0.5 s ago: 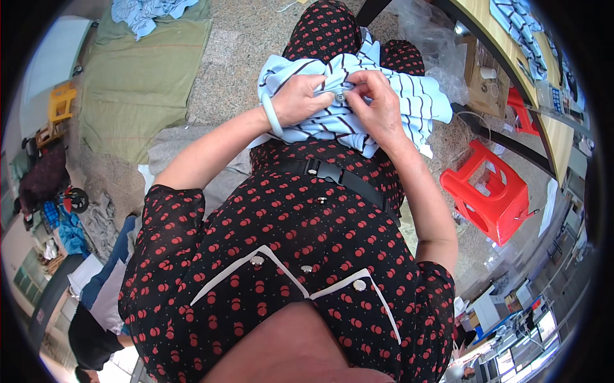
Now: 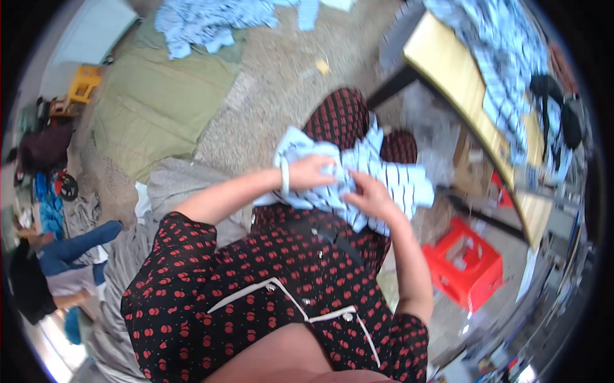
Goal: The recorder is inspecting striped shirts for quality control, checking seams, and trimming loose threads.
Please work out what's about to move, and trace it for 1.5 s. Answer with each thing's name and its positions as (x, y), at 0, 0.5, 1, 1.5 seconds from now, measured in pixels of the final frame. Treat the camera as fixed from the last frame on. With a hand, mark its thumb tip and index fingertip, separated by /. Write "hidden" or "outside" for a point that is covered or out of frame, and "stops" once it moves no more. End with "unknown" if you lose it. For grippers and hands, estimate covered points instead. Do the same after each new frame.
light blue striped shirt: (345, 180) (337, 122) hidden hidden
left hand: (333, 186)/(335, 169) (315, 68)/(324, 61) (323, 41)/(320, 28) (321, 130)/(326, 115)
right hand: (347, 193)/(350, 170) (406, 166)/(409, 153) (380, 203)/(386, 196) (387, 205)/(390, 201)

